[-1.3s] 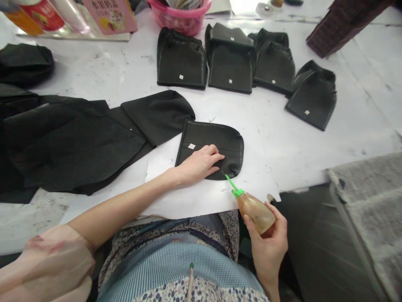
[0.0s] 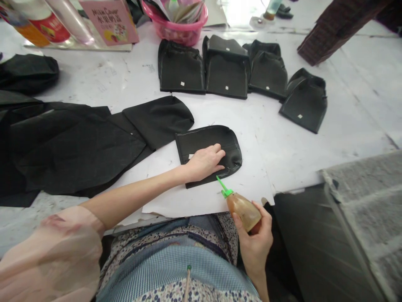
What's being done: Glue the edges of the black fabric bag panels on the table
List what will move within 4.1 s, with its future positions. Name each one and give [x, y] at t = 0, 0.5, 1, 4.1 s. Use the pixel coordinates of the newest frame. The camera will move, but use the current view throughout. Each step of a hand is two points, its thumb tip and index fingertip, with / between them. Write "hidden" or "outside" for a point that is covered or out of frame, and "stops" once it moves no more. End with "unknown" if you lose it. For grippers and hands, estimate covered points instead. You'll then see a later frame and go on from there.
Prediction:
glue bottle with green nozzle: [243, 211] [242, 212] [227, 219] [353, 138]
left hand: [222, 166]/[221, 158] [225, 165]/[222, 157] [225, 165]/[223, 156] [193, 150]/[183, 156]
right hand: [235, 213]/[252, 203] [232, 216]/[249, 204] [219, 223]/[235, 207] [398, 129]/[336, 141]

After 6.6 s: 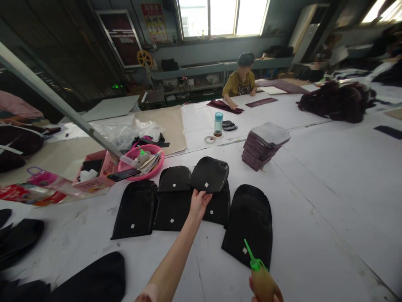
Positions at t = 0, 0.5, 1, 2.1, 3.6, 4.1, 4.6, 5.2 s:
glue bottle with green nozzle: hidden [264, 273] [288, 288] outside outside outside hidden hidden
black fabric bag panel: [94, 279] [94, 279] [94, 279] [94, 279] [94, 279] [94, 279] [94, 279] [94, 289]
left hand: [207, 191]/[202, 186] [212, 182]/[206, 180] [196, 268]/[198, 260] outside unknown

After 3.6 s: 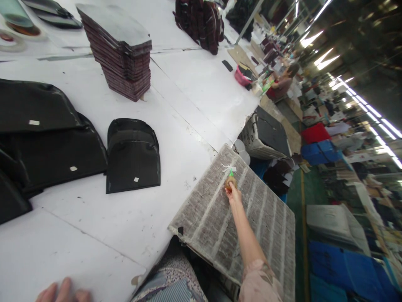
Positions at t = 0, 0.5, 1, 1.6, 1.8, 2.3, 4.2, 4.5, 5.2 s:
right hand: [231, 181]/[230, 182] [225, 180]/[226, 180] [97, 225]/[99, 217] outside outside outside/[43, 291] unknown

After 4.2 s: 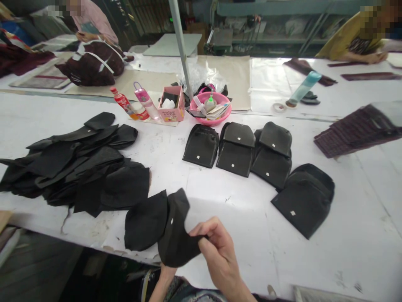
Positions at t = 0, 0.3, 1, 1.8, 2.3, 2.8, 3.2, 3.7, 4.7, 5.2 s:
black fabric bag panel: [178, 231] [213, 234] [228, 225] [213, 228] [217, 266] [229, 230] [225, 226] [233, 221] stops
black fabric bag panel: [146, 221] [146, 221] [146, 221] [146, 221] [146, 221] [146, 221] [151, 217] [168, 194] [160, 214] [187, 208]
right hand: [201, 239]/[201, 239] [250, 209]/[248, 210] [229, 224]/[232, 223] [231, 220]/[236, 222] [226, 246]/[227, 251] [234, 208]/[236, 206] [231, 205]/[230, 200] [181, 207]/[185, 208] [170, 218]/[169, 223] [211, 172]/[210, 171]

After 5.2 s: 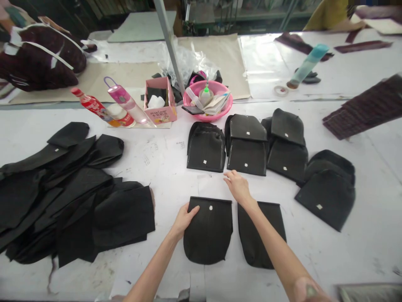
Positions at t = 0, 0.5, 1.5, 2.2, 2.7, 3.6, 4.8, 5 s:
black fabric bag panel: [209, 230] [216, 215] [207, 217] [207, 217] [207, 217] [207, 217] [227, 222] [237, 225]
black fabric bag panel: [124, 214] [124, 214] [149, 221] [155, 215] [155, 214] [162, 206] [164, 214] [163, 212]
left hand: [202, 206]/[201, 207] [197, 203]/[194, 194] [161, 246]/[162, 236] [128, 229]/[126, 223] [134, 256]/[140, 249] [162, 204]/[165, 196] [158, 205]/[158, 199] [156, 203]/[158, 201]
right hand: [225, 178]/[222, 176] [223, 166]/[222, 168] [169, 208]/[170, 205] [161, 234]/[159, 238] [154, 250]/[153, 240] [196, 189]/[199, 195] [219, 218]/[220, 208] [229, 220]/[230, 209]

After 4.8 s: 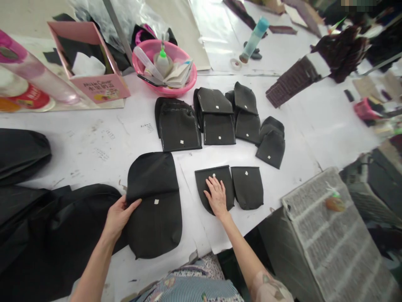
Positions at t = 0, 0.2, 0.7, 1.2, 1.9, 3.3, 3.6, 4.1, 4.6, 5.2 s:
black fabric bag panel: [215, 189] [223, 187] stops
black fabric bag panel: [155, 204] [154, 203] [163, 213] [177, 211] [174, 208] stops
black fabric bag panel: [88, 218] [88, 218] [88, 218] [94, 220] [97, 220] [145, 195] [146, 197] [146, 199] [149, 217] [143, 217]
left hand: [143, 199]/[139, 194] [141, 197]/[140, 195] [161, 200]/[159, 201] [139, 221]/[128, 219] [116, 243]/[126, 231] [117, 224]/[108, 219] [124, 226]/[125, 222] [133, 223]/[127, 220] [119, 277]/[129, 250] [125, 231]/[130, 227]
right hand: [207, 189]/[206, 180] [215, 186]/[215, 178] [176, 210]/[171, 203] [189, 180]/[190, 183] [134, 234]/[118, 230] [148, 224]/[149, 214] [151, 220]/[154, 219] [152, 180]/[157, 182] [158, 155]/[162, 159] [143, 214]/[140, 210]

